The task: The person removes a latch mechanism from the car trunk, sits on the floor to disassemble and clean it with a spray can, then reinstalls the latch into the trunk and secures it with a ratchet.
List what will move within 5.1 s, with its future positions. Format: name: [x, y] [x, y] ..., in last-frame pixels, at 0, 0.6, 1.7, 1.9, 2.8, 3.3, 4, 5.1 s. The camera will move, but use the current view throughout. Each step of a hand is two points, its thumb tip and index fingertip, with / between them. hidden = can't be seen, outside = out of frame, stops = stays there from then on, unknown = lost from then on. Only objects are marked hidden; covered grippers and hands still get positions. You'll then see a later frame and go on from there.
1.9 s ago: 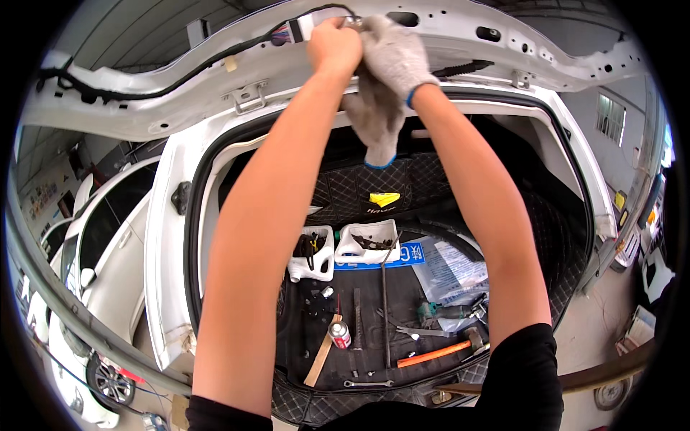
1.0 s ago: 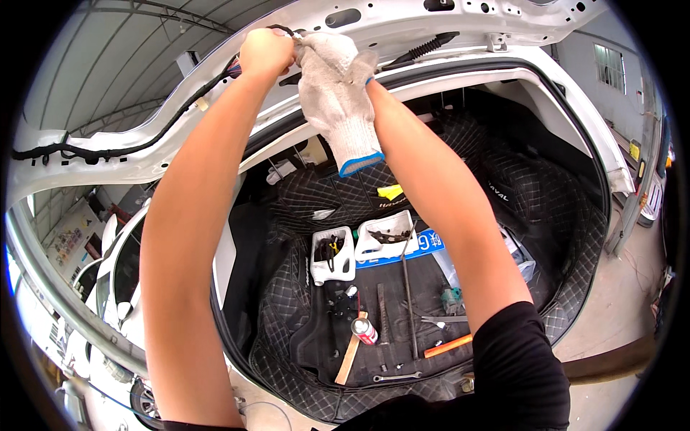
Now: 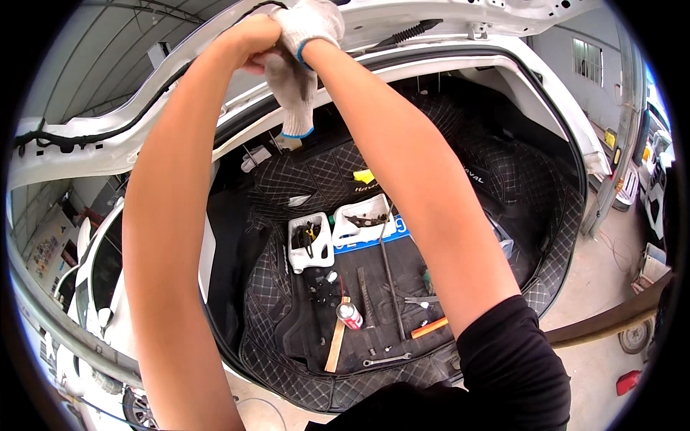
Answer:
left hand: [278, 36]/[282, 45] [273, 20]/[275, 32] [284, 9]/[280, 25] [286, 24]/[282, 38] [241, 50]/[226, 21] [234, 52]/[230, 26] [214, 72]/[208, 42] [346, 335]/[339, 320]
right hand: [239, 33]/[257, 35] [246, 37]/[257, 39] [279, 32]/[282, 28] [279, 32]/[283, 18] [280, 20]/[276, 27] [251, 29]/[262, 29] [224, 54]/[224, 50] [314, 251]/[309, 237]

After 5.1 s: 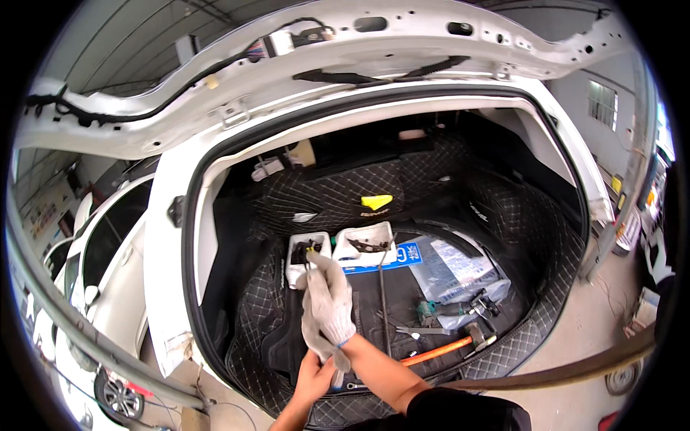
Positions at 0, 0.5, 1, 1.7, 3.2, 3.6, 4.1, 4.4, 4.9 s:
red and white spray can: [339, 338] [339, 338] [339, 338] [339, 338] [339, 338] [339, 338] [342, 331] [394, 288] [399, 289]
left hand: [335, 357]/[329, 341] [289, 409]/[313, 411] outside unknown
right hand: [316, 272]/[312, 257] [287, 401]/[280, 377] outside outside outside [358, 377]/[373, 356] [336, 338]/[353, 320] [386, 294]/[405, 280] [366, 297]/[381, 281]

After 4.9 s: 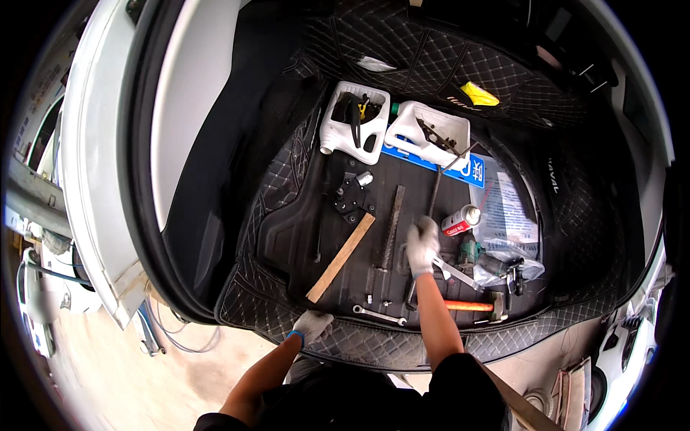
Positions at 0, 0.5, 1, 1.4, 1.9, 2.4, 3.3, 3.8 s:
black latch mechanism with yellow tag: [356, 110] [351, 111] [353, 113] [358, 94] [384, 242] [338, 322] [333, 323] [332, 327]
left hand: [331, 318]/[330, 329] [332, 325]/[328, 338] [334, 326]/[329, 339] [332, 325]/[328, 338] [330, 312]/[329, 326] [315, 309]/[343, 308] [312, 322]/[331, 314] [313, 328]/[335, 317]
right hand: [426, 211]/[451, 199] [356, 106]/[365, 102] [366, 96]/[370, 97] [374, 87]/[371, 85] [395, 201]/[386, 195] [369, 295]/[370, 286] [358, 318]/[362, 311] [356, 320]/[362, 315]

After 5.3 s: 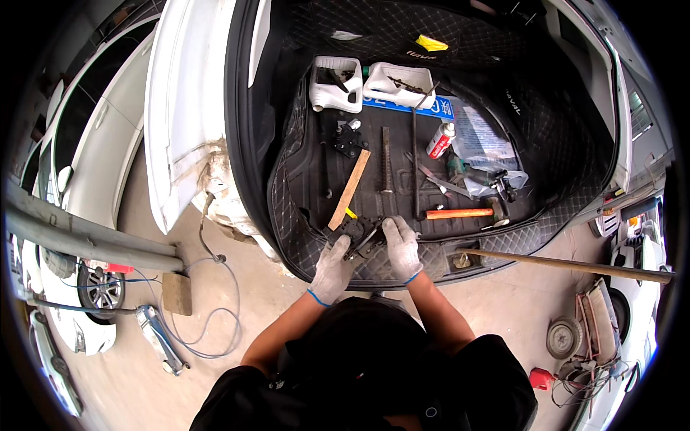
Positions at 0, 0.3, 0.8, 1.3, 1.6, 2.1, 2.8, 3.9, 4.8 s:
black latch mechanism with yellow tag: [358, 235] [354, 237] [356, 238] [359, 232] [358, 239] [351, 247] [342, 254] [338, 263] [345, 258]
left hand: [345, 238]/[356, 226] [341, 240]/[351, 229] [339, 241]/[352, 231] [344, 238]/[349, 226] [337, 243]/[350, 233] [332, 246]/[348, 238] [322, 254]/[339, 245] [317, 263]/[336, 253] [326, 260]/[343, 251]
right hand: [385, 224]/[384, 222] [380, 223]/[381, 221] [379, 221]/[378, 218] [383, 216]/[379, 211] [378, 224]/[375, 221] [374, 235]/[377, 231] [365, 242]/[369, 240] [360, 251]/[363, 247] [370, 245]/[374, 239]

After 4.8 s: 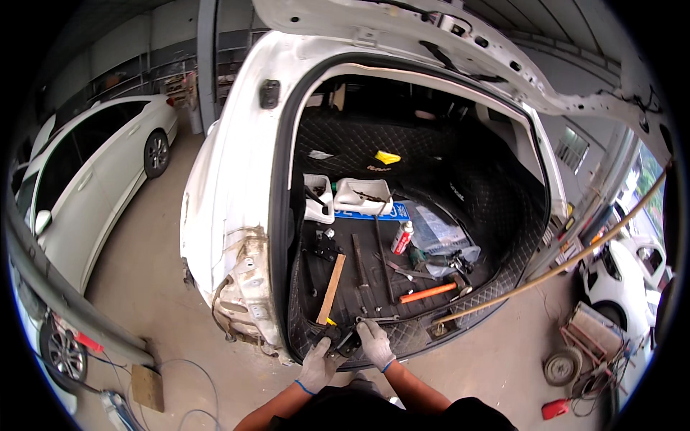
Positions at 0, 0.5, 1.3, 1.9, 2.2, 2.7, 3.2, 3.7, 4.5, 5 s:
black latch mechanism with yellow tag: [341, 338] [344, 335] [346, 339] [349, 339] [340, 339] [342, 352] [369, 361] [422, 400] outside [554, 352]
left hand: [327, 339]/[339, 332] [328, 336]/[337, 328] [332, 340]/[339, 330] [336, 341]/[346, 332] [320, 338]/[341, 332] [322, 340]/[336, 344] [349, 349]/[362, 356] [403, 380]/[419, 393] [507, 420]/[507, 429] [551, 343]/[550, 352]
right hand: [360, 325]/[362, 321] [362, 323]/[363, 320] [365, 322]/[366, 320] [366, 325]/[369, 320] [359, 325]/[360, 319] [363, 337]/[365, 332] [392, 348]/[392, 344] [452, 396]/[448, 392] outside [564, 343]/[558, 346]

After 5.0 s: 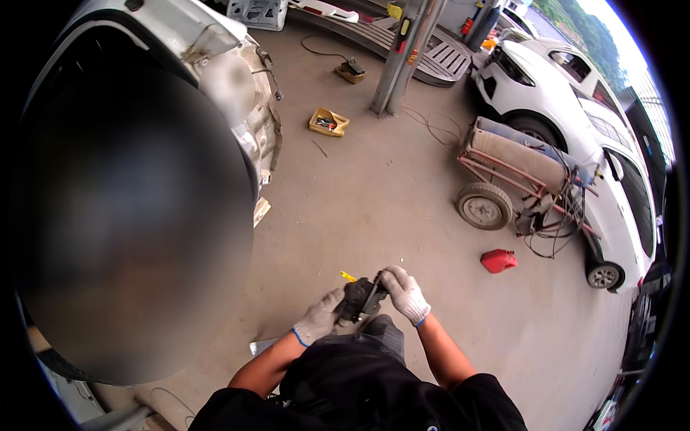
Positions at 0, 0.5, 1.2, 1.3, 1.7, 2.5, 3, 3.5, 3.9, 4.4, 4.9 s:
black latch mechanism with yellow tag: [361, 297] [363, 165] [311, 128] [308, 130] [299, 128] stops
left hand: [339, 289]/[357, 296] [356, 175]/[361, 178] [311, 130]/[314, 130] [308, 132]/[311, 133] [302, 130]/[301, 131] stops
right hand: [385, 274]/[382, 275] [364, 143]/[362, 149] [339, 125]/[337, 124] [334, 126]/[329, 126] [325, 132]/[321, 134] [323, 129]/[322, 125] [320, 131]/[321, 125] [319, 133]/[323, 132] [320, 136]/[323, 132] [325, 123]/[323, 121] [326, 134]/[321, 131]

